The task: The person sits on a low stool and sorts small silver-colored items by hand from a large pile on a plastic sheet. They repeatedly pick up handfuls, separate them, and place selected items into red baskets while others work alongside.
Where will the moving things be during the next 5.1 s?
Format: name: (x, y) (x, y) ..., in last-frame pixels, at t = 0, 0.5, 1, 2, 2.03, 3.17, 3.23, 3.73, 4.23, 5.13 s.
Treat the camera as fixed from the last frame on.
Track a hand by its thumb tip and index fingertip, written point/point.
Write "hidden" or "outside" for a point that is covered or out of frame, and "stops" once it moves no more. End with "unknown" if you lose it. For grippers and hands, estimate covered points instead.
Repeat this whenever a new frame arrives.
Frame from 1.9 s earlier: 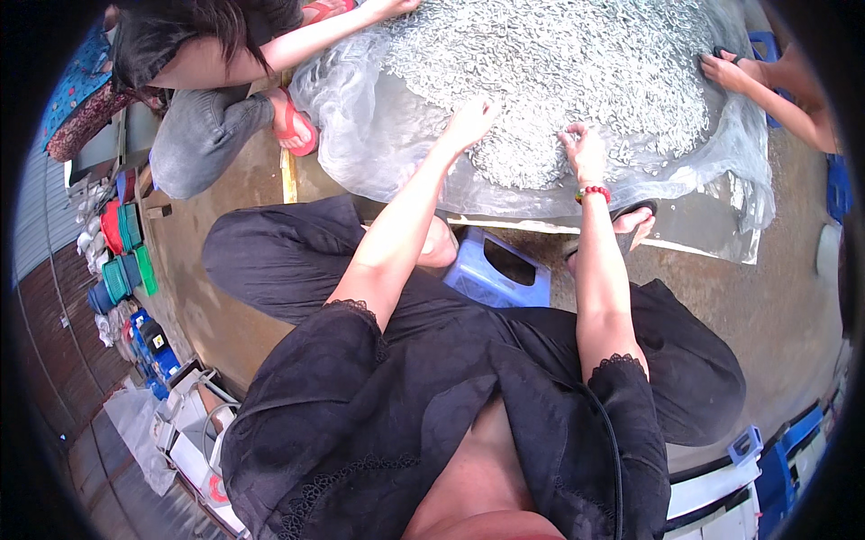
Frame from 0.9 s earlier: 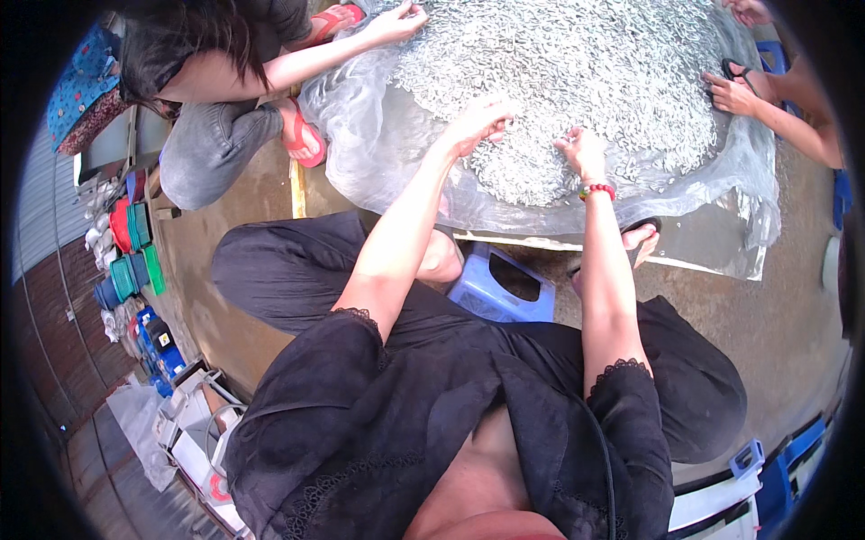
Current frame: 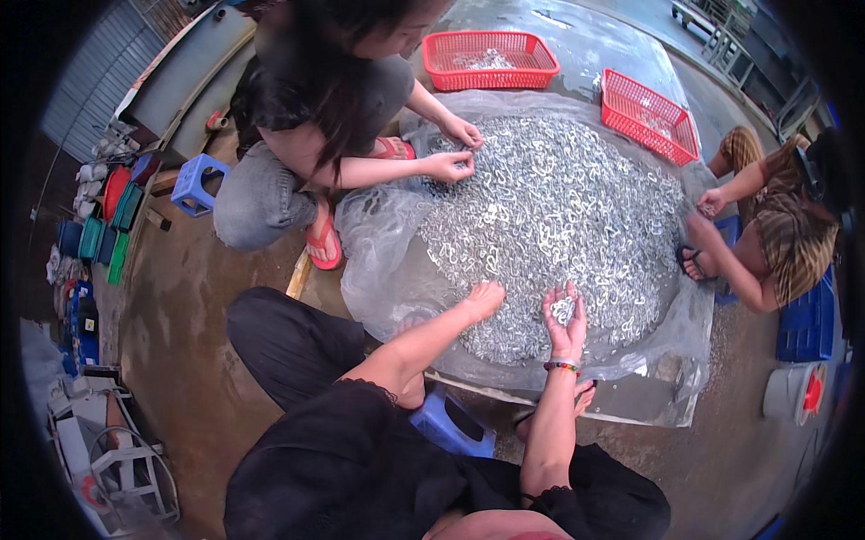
handful of small silver metal pieces: (562, 310) (560, 304) (565, 269) hidden hidden hidden hidden hidden hidden hidden
left hand: (491, 301)/(495, 295) (518, 267)/(522, 275) (566, 244)/(577, 244) (483, 288)/(473, 261) (487, 292)/(481, 265) (500, 288)/(502, 286) (498, 290)/(499, 285) (488, 298)/(475, 300) (492, 269)/(495, 263) (509, 288)/(501, 279)
right hand: (580, 297)/(572, 282) (584, 291)/(569, 275) (616, 286)/(620, 268) (509, 312)/(536, 300) (508, 311)/(533, 299) (550, 298)/(568, 282) (547, 296)/(567, 278) (525, 298)/(534, 288) (513, 314)/(516, 309) (548, 295)/(555, 288)

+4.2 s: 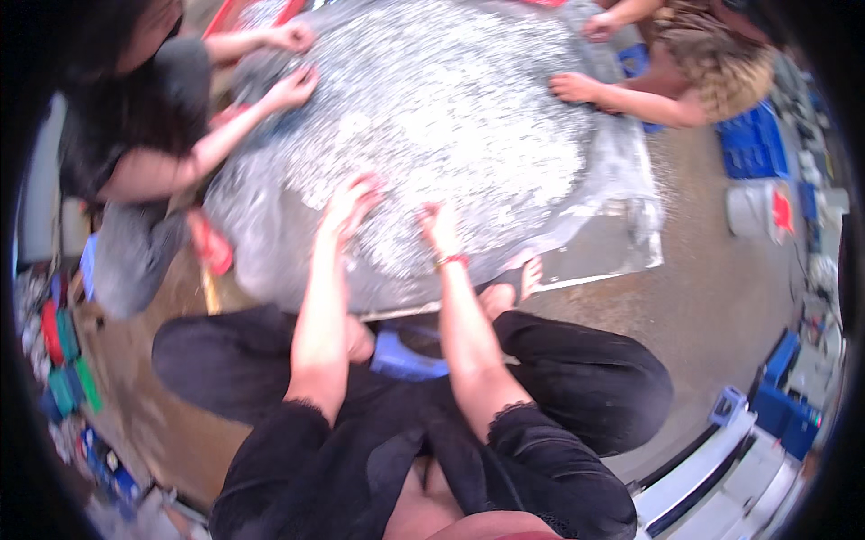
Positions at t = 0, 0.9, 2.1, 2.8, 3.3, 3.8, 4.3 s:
handful of small silver metal pieces: hidden hidden hidden (456, 197) (468, 187) (469, 200) (433, 192)
left hand: (372, 183)/(375, 174) (404, 191)/(394, 185) (385, 216)/(376, 220) (409, 175)/(401, 168) (456, 166)/(438, 164) (422, 180)/(420, 179) (406, 178)/(399, 175)
right hand: (421, 215)/(423, 209) (448, 182)/(453, 171) (418, 216)/(430, 212) (465, 187)/(456, 178) (487, 179)/(468, 164) (472, 179)/(461, 182) (431, 173)/(428, 170)

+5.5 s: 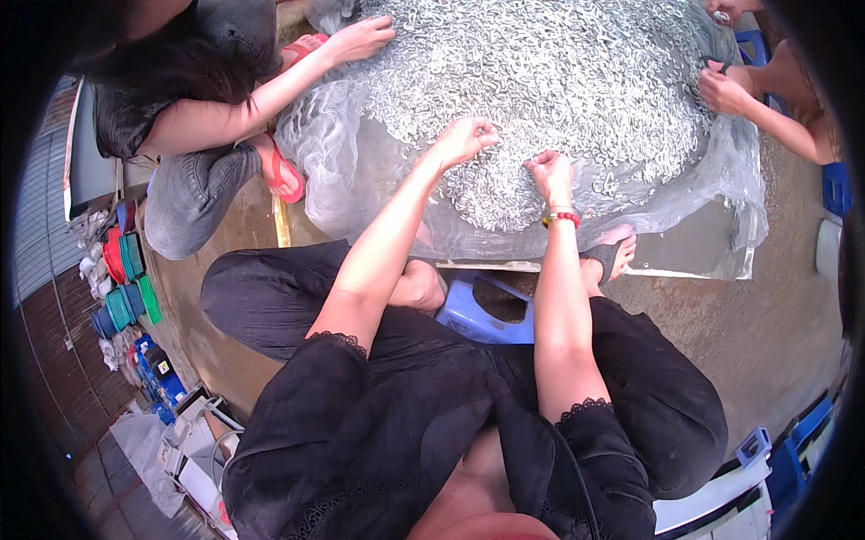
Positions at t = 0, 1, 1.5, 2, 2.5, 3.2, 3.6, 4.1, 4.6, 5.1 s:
handful of small silver metal pieces: hidden hidden hidden hidden hidden (576, 147) (567, 149) (559, 152) (547, 155) (535, 157)
left hand: (498, 140)/(494, 134) (514, 104)/(516, 106) (528, 157)/(519, 149) (452, 98)/(456, 95) (498, 137)/(492, 132) (484, 138)/(470, 131) (481, 132)/(472, 128) (506, 143)/(491, 141) (508, 136)/(502, 139) (507, 113)/(499, 121)
right hand: (526, 159)/(536, 160) (607, 173)/(613, 171) (592, 154)/(593, 162) (543, 156)/(551, 155) (578, 118)/(575, 115) (581, 120)/(564, 121) (513, 133)/(522, 130) (561, 120)/(556, 128) (555, 118)/(532, 125) (520, 133)/(515, 129)

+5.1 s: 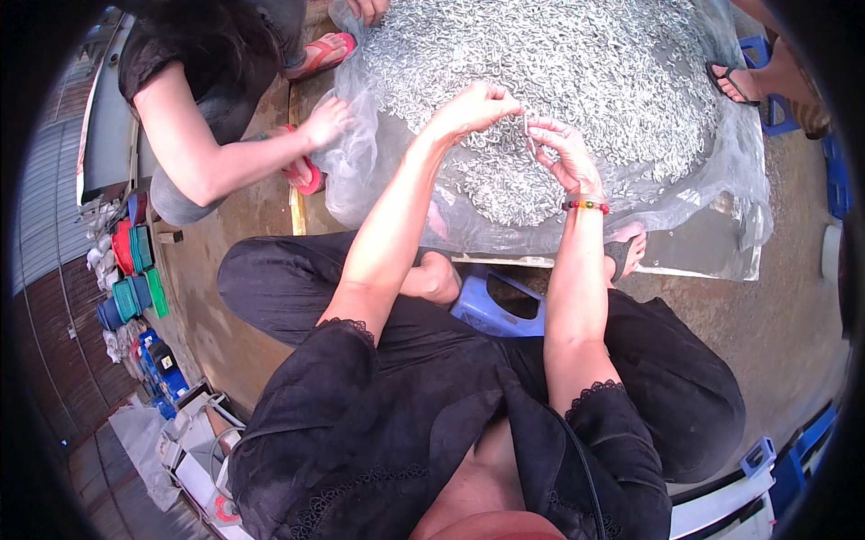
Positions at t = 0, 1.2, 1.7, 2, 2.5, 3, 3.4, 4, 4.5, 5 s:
handful of small silver metal pieces: (549, 153) (546, 132) (563, 142) (569, 132) (557, 132) (563, 140) hidden hidden hidden hidden
left hand: (523, 109)/(516, 117) (519, 92)/(516, 86) (527, 105)/(524, 109) (547, 99)/(545, 96) (555, 100)/(552, 95) (558, 92)/(567, 85) (487, 88)/(491, 84) (494, 121)/(468, 121) (511, 101)/(505, 100) (484, 57)/(495, 51)
right hand: (535, 129)/(530, 126) (547, 103)/(545, 103) (546, 113)/(549, 115) (570, 102)/(568, 105) (560, 106)/(552, 99) (573, 117)/(562, 108) outside (697, 88)/(674, 85) (583, 163)/(561, 159) (454, 189)/(442, 188)

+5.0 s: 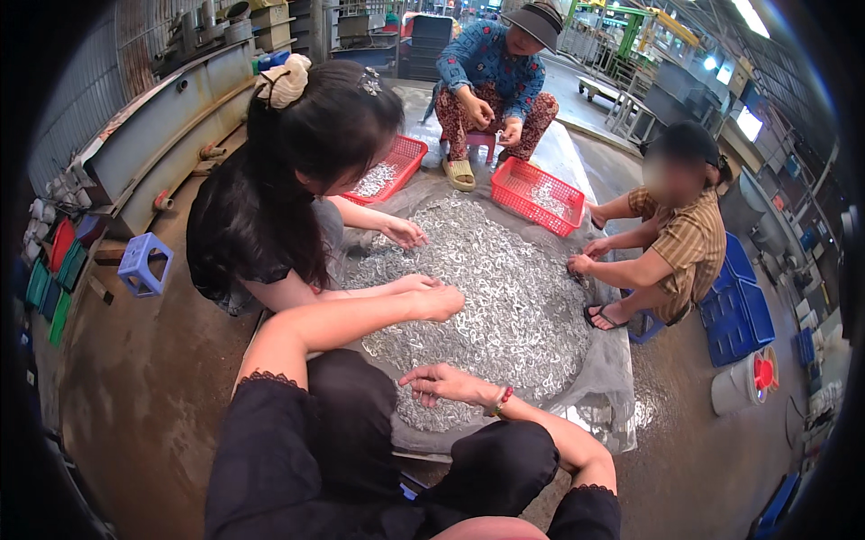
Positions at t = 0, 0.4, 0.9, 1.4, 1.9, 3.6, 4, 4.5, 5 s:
left hand: (439, 311)/(446, 309) (478, 325)/(488, 312) (447, 362)/(462, 346) (436, 401)/(444, 391) (415, 427)/(417, 417) (412, 427)/(413, 427) (412, 422)/(411, 421) (413, 420)/(412, 419) (417, 435)/(425, 431)
right hand: (413, 385)/(402, 384) (428, 396)/(419, 400) (453, 386)/(442, 389) (485, 377)/(481, 362) (479, 368)/(487, 347) (555, 234)/(555, 233) (573, 229)/(559, 226) (566, 228)/(548, 231) (612, 228)/(600, 238)

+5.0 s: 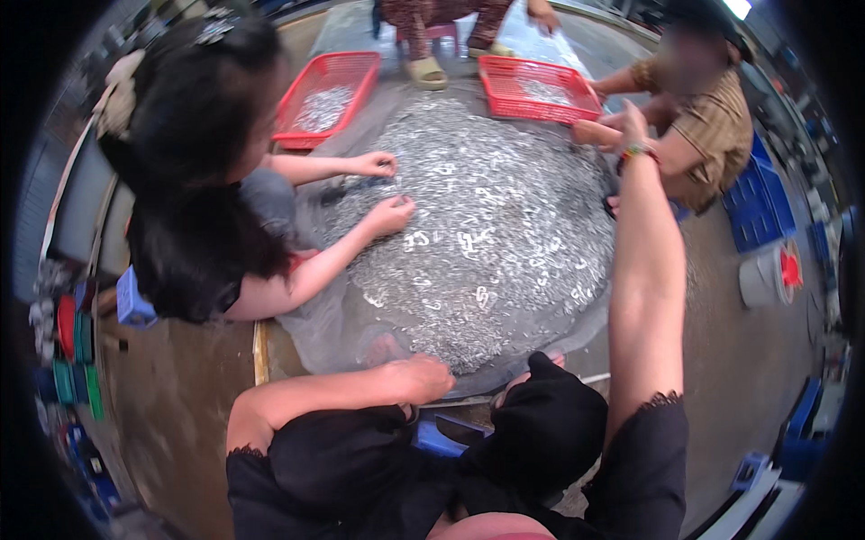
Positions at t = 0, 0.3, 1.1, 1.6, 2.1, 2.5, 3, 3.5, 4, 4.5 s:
left hand: (432, 396)/(441, 386) (426, 367)/(419, 367) (425, 295)/(428, 281) (432, 300)/(436, 282) (429, 302)/(434, 294) (429, 301)/(433, 296) (423, 295)/(430, 300) (429, 297)/(433, 295) (439, 305)/(439, 303) (386, 303)/(396, 305)
right hand: (603, 97)/(589, 110) (543, 155)/(536, 153) (460, 316)/(457, 301) (460, 305)/(449, 301) (454, 297)/(451, 296) (453, 294)/(447, 296) (464, 290)/(456, 290) (466, 292)/(460, 290) (454, 299)/(450, 290) (469, 302)/(457, 299)

